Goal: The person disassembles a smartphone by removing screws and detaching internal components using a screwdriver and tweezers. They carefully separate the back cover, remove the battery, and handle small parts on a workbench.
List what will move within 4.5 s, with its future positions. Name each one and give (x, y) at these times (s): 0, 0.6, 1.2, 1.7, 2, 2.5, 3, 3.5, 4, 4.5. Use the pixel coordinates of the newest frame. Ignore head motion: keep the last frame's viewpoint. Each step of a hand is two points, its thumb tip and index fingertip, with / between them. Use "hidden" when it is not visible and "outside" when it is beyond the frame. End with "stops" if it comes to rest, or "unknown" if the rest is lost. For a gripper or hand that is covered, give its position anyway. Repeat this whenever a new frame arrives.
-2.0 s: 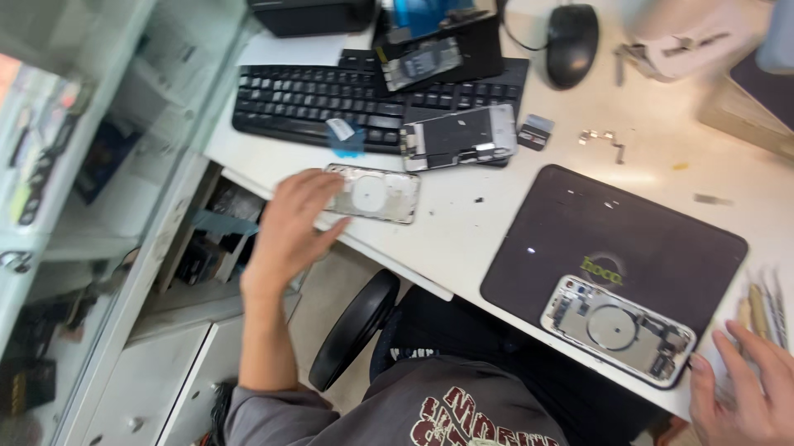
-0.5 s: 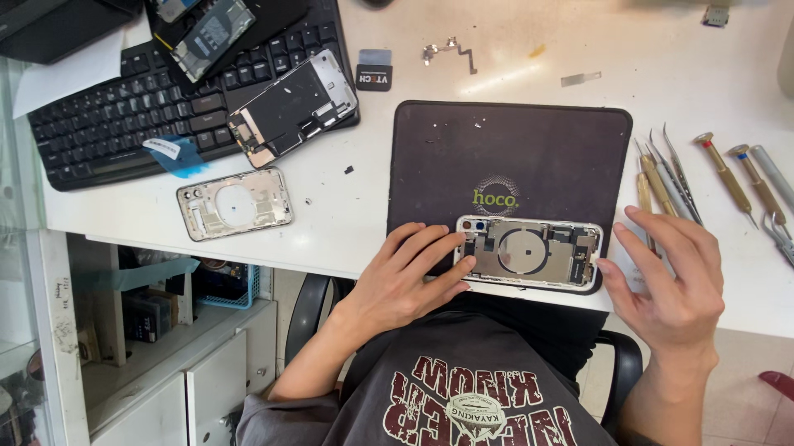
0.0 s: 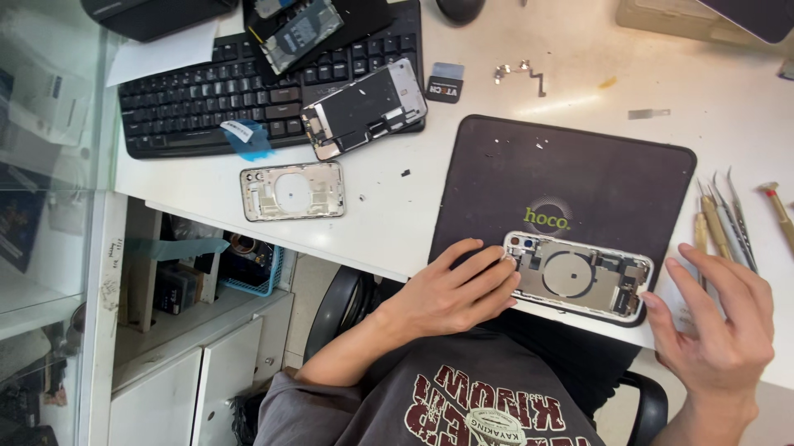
small black flex cable with metal brackets: (521, 72) (521, 72) (520, 83) (529, 111) (559, 285) (522, 281) stops
left hand: (509, 299)/(513, 275) (480, 214)/(486, 189) (503, 89)/(499, 88) (511, 124)/(502, 121) (539, 298)/(537, 287) (510, 307)/(511, 290) (497, 311)/(495, 296) (496, 314)/(502, 305) (496, 314)/(513, 297) (494, 317)/(514, 294)
right hand: (647, 285)/(674, 266) (649, 292)/(678, 269) (654, 293)/(681, 272) (674, 300)/(697, 281) (613, 319)/(622, 287) (554, 285)/(554, 263) (549, 287)/(556, 268) (546, 286)/(555, 270) (545, 287)/(552, 271) (540, 315)/(541, 296)

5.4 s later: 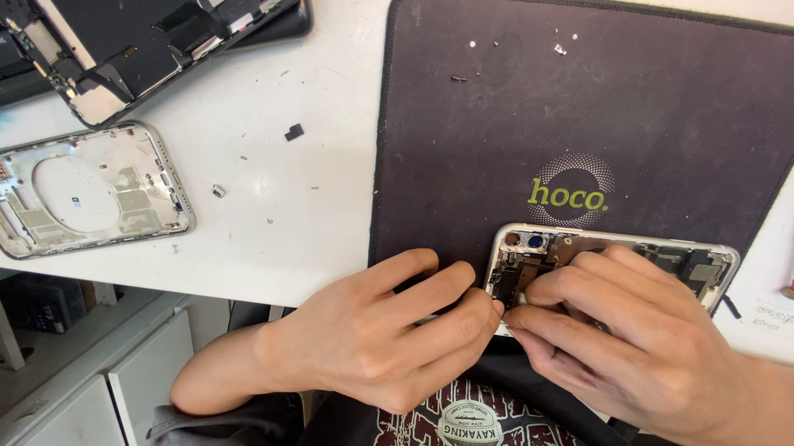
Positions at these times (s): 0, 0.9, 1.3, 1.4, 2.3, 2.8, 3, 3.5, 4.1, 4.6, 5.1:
right hand: (519, 340)/(520, 319) (543, 336)/(532, 310) (527, 322)/(525, 302) (526, 321)/(525, 304) (527, 319)/(526, 308) (527, 319)/(529, 310) (528, 321)/(532, 310) (528, 319)/(530, 310) (539, 360)/(529, 337) (519, 346)/(520, 325) (519, 348)/(514, 316)

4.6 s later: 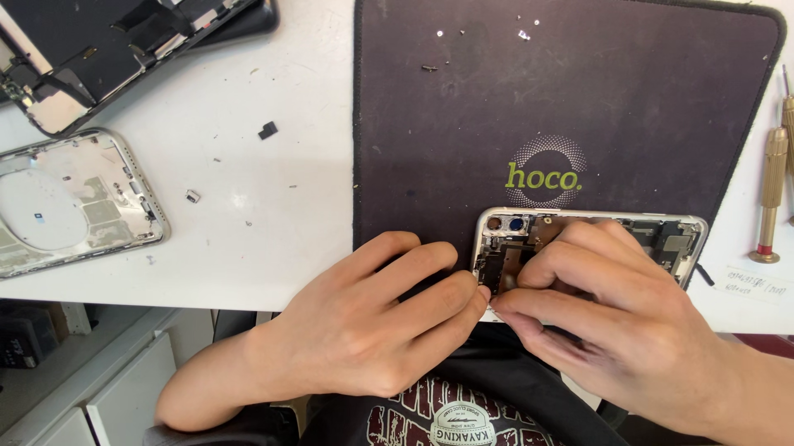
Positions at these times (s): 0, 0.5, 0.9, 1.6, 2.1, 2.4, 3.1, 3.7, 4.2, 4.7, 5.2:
small black flex cable with metal brackets: (493, 268) (490, 266) (498, 263) (499, 260) (498, 247) stops
left hand: (464, 320)/(477, 290) (463, 316)/(470, 292) (453, 326)/(474, 295) (467, 313)/(486, 276) (481, 308)/(478, 279) (483, 310)/(480, 279) (484, 312)/(480, 284) (477, 308)/(482, 281) (491, 315)/(496, 255) stops
right hand: (508, 330)/(508, 309) (508, 333)/(502, 301) (555, 330)/(564, 299) (550, 327)/(533, 288) (519, 303)/(499, 267) (522, 306)/(505, 268) (508, 304)/(498, 267) (514, 305)/(504, 267) (535, 288)/(529, 255) (531, 266)/(543, 244) (527, 267)/(541, 252)

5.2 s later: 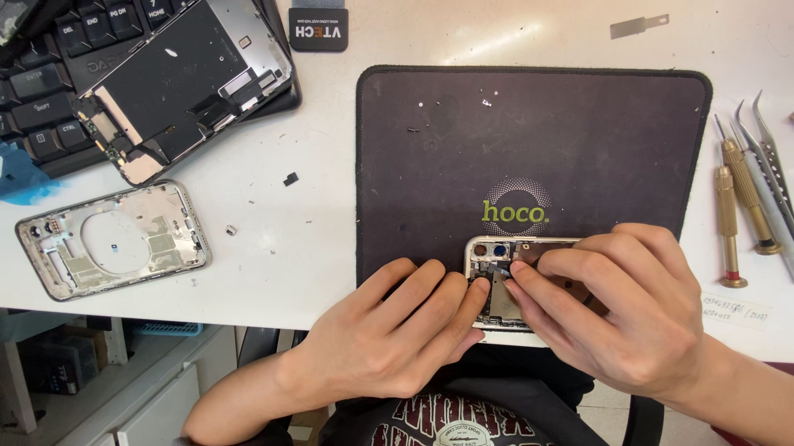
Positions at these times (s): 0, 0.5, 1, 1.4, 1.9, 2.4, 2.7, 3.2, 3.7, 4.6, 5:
white phone housing with black charging ring: (568, 284) (568, 284) (568, 284) (568, 284) (568, 284) (568, 271) (555, 272) (532, 303) (521, 305) stops
small black flex cable with metal brackets: (484, 271) (482, 268) (486, 268) (485, 267) (488, 268) (486, 262) (488, 244) (494, 242) (489, 236) stops
left hand: (478, 331)/(478, 280) (477, 330)/(477, 277) (480, 329)/(482, 277) (478, 326)/(486, 279) (476, 325)/(480, 280) (465, 325)/(480, 290) (472, 323)/(475, 273) (478, 319)/(476, 256) (490, 318)/(477, 244) (477, 314)/(474, 246) (476, 309)/(459, 246)
right hand: (512, 289)/(520, 275) (510, 274)/(517, 252) (533, 294)/(534, 269) (537, 299)/(525, 266) (534, 306)/(526, 272) (570, 321)/(594, 229) (546, 320)/(600, 242) (551, 288)/(552, 240) (511, 257)/(510, 207) (514, 288)/(507, 236) (519, 288)/(509, 238)

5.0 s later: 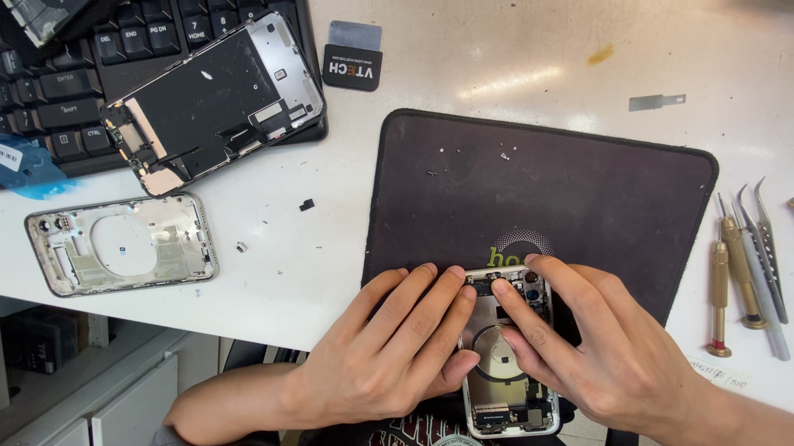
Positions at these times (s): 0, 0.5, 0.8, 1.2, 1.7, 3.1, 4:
white phone housing with black charging ring: (507, 352) (510, 356) (513, 364) (518, 353) (530, 364) (513, 352) (516, 355)
small black flex cable with metal brackets: (485, 286) (489, 286) (499, 294) (502, 279) (516, 290) (485, 277) (499, 285)
left hand: (470, 355)/(459, 291) (470, 348)/(458, 287) (470, 350)/(465, 282) (471, 359)/(467, 310) (471, 373)/(468, 303) (451, 352)/(460, 302) (445, 346)/(458, 304)
right hand: (511, 334)/(506, 286) (515, 327)/(505, 280) (621, 349)/(637, 297) (775, 327)/outside (611, 397)/(593, 371) (504, 309)/(484, 289) (548, 300)/(537, 285)

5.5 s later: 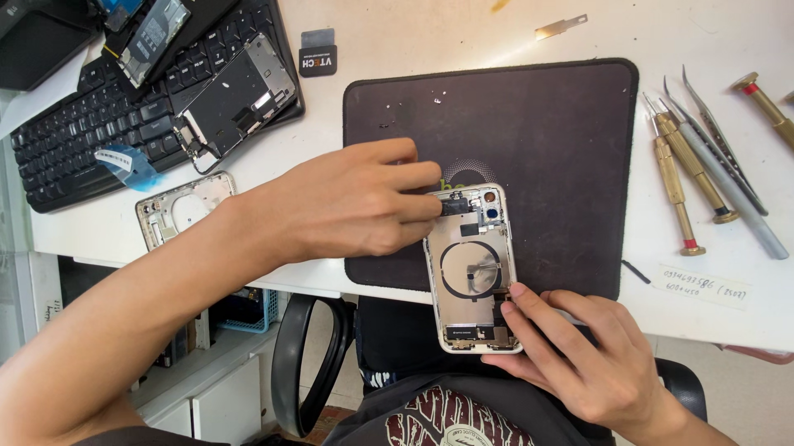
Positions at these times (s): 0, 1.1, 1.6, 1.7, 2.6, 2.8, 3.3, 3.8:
white phone housing with black charging ring: (473, 270) (464, 277) (461, 279) (461, 278) (484, 284) (486, 275) (479, 270) (477, 262)
small black flex cable with metal brackets: (455, 206) (438, 215) (450, 211) (442, 213) (464, 204) stops
brass screwdriver with red band: (672, 183) (672, 183) (672, 183) (672, 183) (672, 183) (672, 183) (783, 147) (469, 43)
left hand: (400, 223)/(399, 216) (427, 290)/(400, 237) (429, 268)/(412, 231) (434, 271)/(422, 246) (460, 272)/(457, 237) (461, 262)/(448, 226) (455, 260)/(447, 224) (454, 259)/(448, 225)
right hand: (491, 351)/(510, 310) (467, 362)/(531, 284) (487, 341)/(513, 288) (496, 331)/(516, 282) (708, 242)/(719, 222) (687, 224)/(707, 207) (732, 194)/(751, 175) (455, 44)/(465, 18)

